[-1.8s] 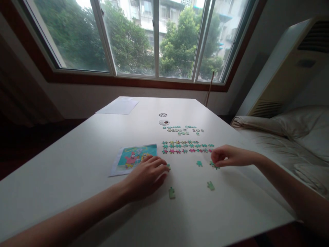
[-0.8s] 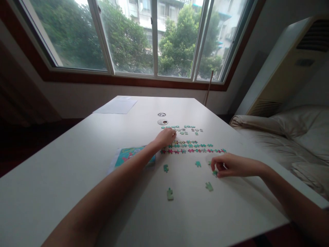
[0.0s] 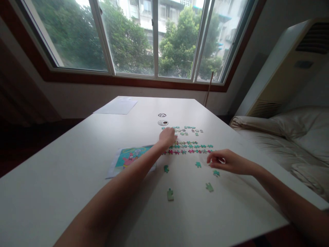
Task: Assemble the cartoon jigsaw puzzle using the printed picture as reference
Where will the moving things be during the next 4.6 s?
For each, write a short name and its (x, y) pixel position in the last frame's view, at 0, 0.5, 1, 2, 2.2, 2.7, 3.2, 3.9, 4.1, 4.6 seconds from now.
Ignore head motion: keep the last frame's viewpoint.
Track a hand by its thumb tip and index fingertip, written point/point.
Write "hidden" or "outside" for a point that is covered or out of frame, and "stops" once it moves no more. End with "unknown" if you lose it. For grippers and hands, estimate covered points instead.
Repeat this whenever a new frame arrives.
green edge puzzle piece: (176, 134) (182, 141) (195, 150) (198, 154) (211, 159) (224, 173) stops
green edge puzzle piece: (182, 134) (182, 134) (182, 134) (182, 134) (182, 134) (182, 134) (181, 134) (194, 144) (194, 150) (194, 155)
left hand: (177, 136)/(175, 132) (181, 142)/(182, 142) (193, 153)/(193, 150) (194, 154)/(193, 158) (189, 147)/(188, 151) (184, 137)/(184, 134) (184, 137)/(183, 133) (194, 145)/(193, 143) (195, 150)/(192, 148) (195, 156)/(190, 155)
right hand: (211, 165)/(210, 166) (200, 152)/(199, 152) (195, 156)/(196, 158) (203, 162)/(200, 155) (214, 163)/(211, 158) (228, 178)/(223, 171) (223, 168)/(218, 165) (197, 158)/(197, 159) (196, 156)/(196, 156) (196, 155)/(196, 159)

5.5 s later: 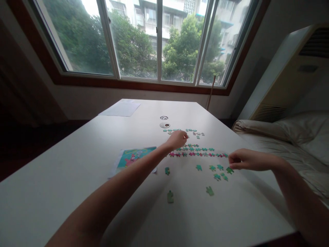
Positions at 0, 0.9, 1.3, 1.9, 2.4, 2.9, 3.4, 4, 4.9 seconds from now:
pale green edge puzzle piece: (188, 137) (186, 136) (183, 138) (194, 145) (195, 153) (202, 159) (225, 184) (225, 183) (225, 186)
green edge puzzle piece: (198, 137) (198, 137) (198, 137) (198, 137) (198, 137) (198, 137) (198, 137) (195, 137) (191, 136)
left hand: (189, 138)/(188, 137) (187, 140)/(186, 136) (187, 138)/(186, 135) (195, 146)/(192, 145) (196, 157)/(191, 153) (193, 158)/(192, 156) (185, 141)/(189, 142) unknown
right hand: (230, 168)/(235, 171) (233, 177)/(233, 175) (226, 168)/(231, 169) (199, 156)/(199, 157) (196, 156)/(196, 158) (202, 162)/(204, 165) (228, 182)/(227, 183) (228, 185)/(226, 182) (220, 168)/(222, 169)

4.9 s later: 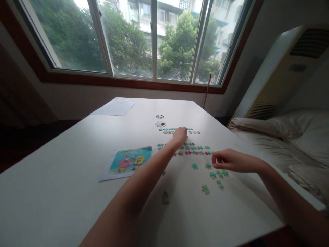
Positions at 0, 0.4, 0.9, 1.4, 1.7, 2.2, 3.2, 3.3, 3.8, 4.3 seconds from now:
green edge puzzle piece: (208, 166) (208, 166) (208, 166) (208, 166) (208, 166) (208, 166) (206, 165) (199, 163) (171, 169) (168, 170)
green edge puzzle piece: (186, 135) (189, 139) (197, 149) (222, 170) (227, 183) (229, 190) stops
left hand: (188, 136)/(186, 133) (191, 139)/(190, 138) (196, 152)/(197, 147) (156, 168)/(161, 170) (154, 175)/(159, 175) (158, 179)/(164, 177) stops
right hand: (214, 167)/(216, 168) (206, 155)/(207, 157) (198, 155)/(200, 157) (222, 172)/(227, 175) (230, 185)/(235, 189) (230, 171)/(229, 173) (206, 169)/(208, 165) (200, 167)/(203, 165) (170, 168)/(170, 168) (167, 170)/(167, 169)

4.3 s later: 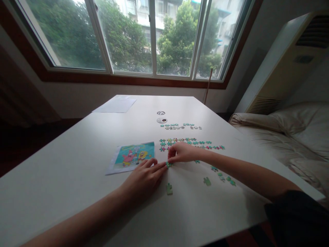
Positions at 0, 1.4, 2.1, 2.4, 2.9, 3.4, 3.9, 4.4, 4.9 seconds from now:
green edge puzzle piece: (220, 167) (220, 167) (220, 167) (219, 167) (219, 159) (190, 154) (180, 167) (177, 167) (175, 168)
left hand: (161, 173)/(168, 167) (160, 176)/(166, 171) (162, 178)/(169, 174) (161, 178)/(168, 174) (161, 178)/(167, 174) (162, 179)/(168, 175) stops
right hand: (170, 163)/(170, 162) (225, 160)/(224, 159) (225, 168)/(221, 163) (225, 170)/(219, 165) (222, 166)/(223, 161) (191, 158)/(198, 154) (182, 166)/(180, 161) (179, 171)/(178, 165) (177, 169)/(176, 167)

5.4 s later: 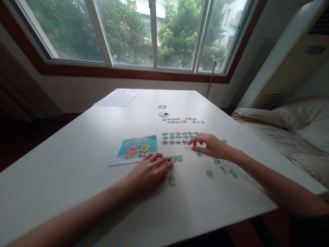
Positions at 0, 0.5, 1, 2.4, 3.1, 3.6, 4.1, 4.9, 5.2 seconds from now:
green edge puzzle piece: (229, 158) (229, 158) (229, 158) (229, 158) (227, 156) (188, 153) (186, 155) stops
right hand: (193, 149)/(190, 147) (224, 157)/(221, 152) (223, 157)/(222, 151) (227, 161)/(226, 158) (230, 159)/(230, 156) (189, 154)/(190, 153) (188, 157)/(186, 154) (189, 159)/(186, 159) (199, 150)/(194, 150)

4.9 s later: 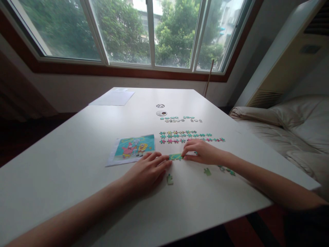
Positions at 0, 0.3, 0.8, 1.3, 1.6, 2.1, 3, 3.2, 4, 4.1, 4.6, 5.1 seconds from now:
teal corner puzzle piece: (171, 157) (170, 158) (165, 153) (165, 153) (166, 154) stops
green edge puzzle piece: (174, 157) (174, 157) (168, 152) (169, 152) (170, 153) stops
green edge puzzle piece: (213, 159) (213, 159) (213, 159) (213, 159) (213, 159) (213, 159) (213, 159) (213, 159) (209, 156) (202, 151) (186, 150) (186, 151)
green edge puzzle piece: (178, 157) (178, 157) (172, 151) (173, 151) (174, 153) stops
green edge puzzle piece: (182, 156) (183, 156) (176, 151) (177, 151) stops
pale green edge puzzle piece: (222, 168) (222, 168) (222, 168) (221, 166) (197, 150) (182, 149) (182, 152) stops
left hand: (164, 170)/(173, 165) (164, 170)/(172, 165) (161, 167)/(166, 159) (161, 167)/(166, 160) (161, 167)/(168, 161) stops
right hand: (185, 159)/(183, 159) (195, 150)/(191, 150) (225, 168)/(222, 162) (225, 172)/(223, 166) (197, 153)/(197, 150) (183, 149)/(182, 149) (183, 153)/(182, 152) (190, 144)/(190, 144) (212, 159)/(213, 157) (205, 154)/(205, 152) (188, 148)/(186, 150) (189, 151)/(187, 151)

